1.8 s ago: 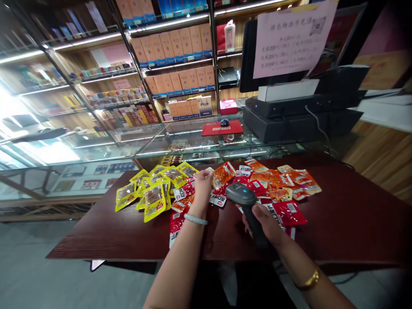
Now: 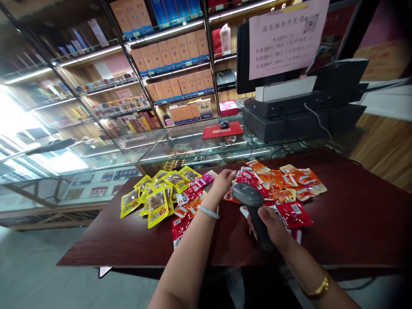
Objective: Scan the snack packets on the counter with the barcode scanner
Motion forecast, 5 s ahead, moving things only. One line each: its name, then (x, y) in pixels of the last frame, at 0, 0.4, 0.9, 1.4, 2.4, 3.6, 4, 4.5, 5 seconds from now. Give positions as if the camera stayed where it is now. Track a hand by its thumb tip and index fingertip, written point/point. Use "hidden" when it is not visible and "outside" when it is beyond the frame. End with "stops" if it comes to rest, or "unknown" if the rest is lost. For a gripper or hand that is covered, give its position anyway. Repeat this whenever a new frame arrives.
black barcode scanner: (253, 207) (251, 207) (252, 206) (256, 207) (235, 226) (240, 220) (238, 220) (237, 220) (236, 212)
pink snack packet: (207, 179) (211, 178) (213, 176) (229, 184) (216, 188) stops
red and white snack packet: (180, 229) (180, 229) (180, 229) (180, 229) (180, 239) (211, 192) (221, 193) stops
red and white snack packet: (189, 194) (189, 194) (189, 194) (189, 194) (189, 194) (189, 194) (189, 193) (189, 194) (209, 194)
left hand: (232, 174)/(230, 176) (212, 184)/(203, 178) (214, 182)/(206, 175) (227, 191)/(220, 185) (186, 237)/(175, 235) (219, 205)/(217, 195) (194, 198)/(189, 194) (194, 197)/(187, 190) (210, 197)/(204, 188)
right hand: (257, 208)/(248, 212) (256, 207)/(248, 212) (257, 206)/(246, 210) (260, 207)/(248, 208) (238, 231)/(238, 237) (245, 225)/(241, 232) (241, 224)/(238, 228) (240, 223)/(239, 230) (239, 214)/(237, 222)

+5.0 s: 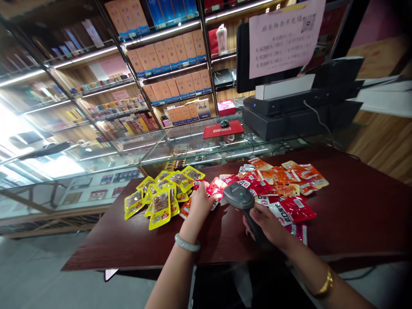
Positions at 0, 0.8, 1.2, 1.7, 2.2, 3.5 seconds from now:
black barcode scanner: (245, 207) (235, 217) (238, 217) (240, 217) (236, 215) (239, 210)
red and white snack packet: (216, 191) (231, 222) stops
orange snack packet: (186, 209) (186, 209) (186, 209) (196, 204) (209, 189) (215, 190)
left hand: (216, 195)/(209, 186) (200, 212)/(187, 207) (195, 207)/(185, 204) (204, 208)/(191, 201) (215, 195)/(208, 190) (216, 201)/(214, 201)
right hand: (249, 209)/(246, 217) (237, 219)/(236, 226) (241, 220)/(239, 227) (243, 219)/(241, 226) (240, 217)/(237, 223) (241, 211)/(240, 221)

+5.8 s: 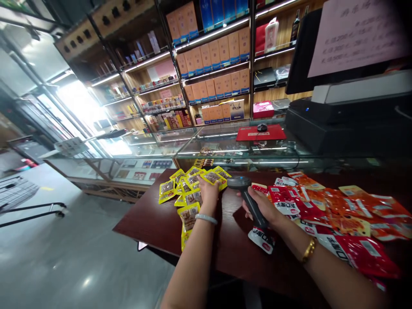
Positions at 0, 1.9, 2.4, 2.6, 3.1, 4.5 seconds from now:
black barcode scanner: (247, 196) (258, 190) (259, 190) (260, 188) (262, 190) (247, 207)
yellow snack packet: (212, 179) (246, 189) stops
yellow snack packet: (222, 174) (224, 175) (231, 172) (230, 170) (230, 172) (248, 184)
yellow snack packet: (187, 238) (187, 238) (187, 238) (187, 238) hidden (213, 198)
left hand: (220, 183)/(200, 175) (224, 178)/(220, 177) (225, 173)/(226, 173) (225, 171)/(223, 170) (226, 172)/(222, 175) (214, 200)/(211, 193)
right hand: (249, 186)/(239, 195) (258, 180)/(251, 189) (258, 179)/(254, 190) (261, 178)/(255, 189) (262, 178)/(253, 189) (246, 197)/(240, 211)

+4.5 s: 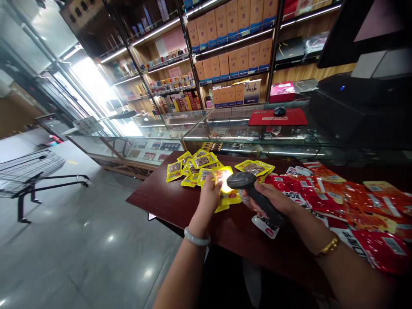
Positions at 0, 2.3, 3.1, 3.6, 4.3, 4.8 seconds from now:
black barcode scanner: (253, 192) (260, 185) (252, 192) (255, 188) (254, 188) (270, 177)
yellow snack packet: (219, 179) (245, 195) stops
yellow snack packet: hidden (215, 178) (212, 173) (219, 173) (243, 169) (243, 169)
left hand: (219, 183)/(216, 176) (216, 177)/(213, 169) (206, 173)/(202, 175) (222, 175)/(222, 172) (218, 169)/(219, 172) (220, 170)/(218, 171)
right hand: (254, 182)/(245, 195) (262, 176)/(249, 184) (254, 185)/(244, 194) (257, 181)/(249, 191) (256, 181)/(246, 190) (269, 170)/(260, 181)

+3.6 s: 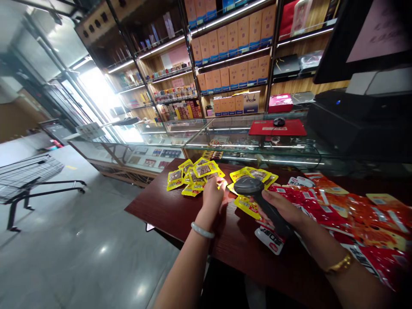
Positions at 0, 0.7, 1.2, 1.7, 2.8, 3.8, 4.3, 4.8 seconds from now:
black barcode scanner: (259, 198) (258, 198) (274, 188) (271, 191) (263, 193) (222, 180) (233, 175) (233, 183)
yellow snack packet: (222, 183) (247, 179) (247, 179) (247, 179) hidden hidden hidden hidden
yellow snack packet: hidden (217, 177) (219, 176) (216, 191) (242, 179) hidden hidden hidden
yellow snack packet: (206, 169) (206, 169) (206, 169) (206, 169) (204, 167) (207, 164) (226, 181) hidden
yellow snack packet: hidden hidden hidden hidden hidden hidden (189, 190) (207, 181)
left hand: (224, 184)/(224, 181) (221, 178)/(222, 181) (223, 178)/(220, 179) (213, 192)/(212, 194) (219, 174)/(218, 171) (203, 166)/(204, 169) (217, 175)/(216, 168) (219, 186)/(218, 177)
right hand: (261, 191)/(253, 201) (260, 191)/(249, 200) (273, 181)/(263, 191) (270, 182)/(262, 193) (265, 185)/(253, 193) (220, 174)/(220, 184) (232, 169)/(232, 181) (229, 172)/(230, 185)

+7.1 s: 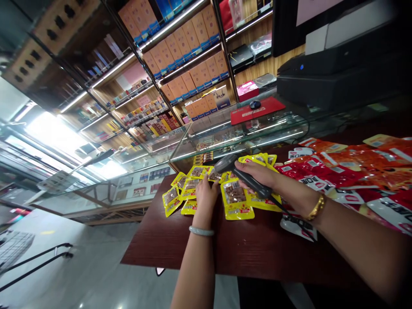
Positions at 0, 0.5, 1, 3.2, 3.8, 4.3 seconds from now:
black barcode scanner: (239, 173) (239, 172) (240, 171) (237, 182) (242, 173) (242, 172)
yellow snack packet: (215, 176) (220, 174) (226, 174) hidden hidden hidden
yellow snack packet: (191, 188) (191, 188) (191, 188) hidden (204, 180) (236, 210)
left hand: (217, 180)/(210, 174) (208, 174)/(210, 173) (225, 167)/(221, 169) unknown
right hand: (234, 160)/(235, 178) (233, 161)/(234, 178) (235, 159)/(233, 175) (230, 171)/(227, 187) (237, 162)/(237, 178) (237, 161)/(232, 175)

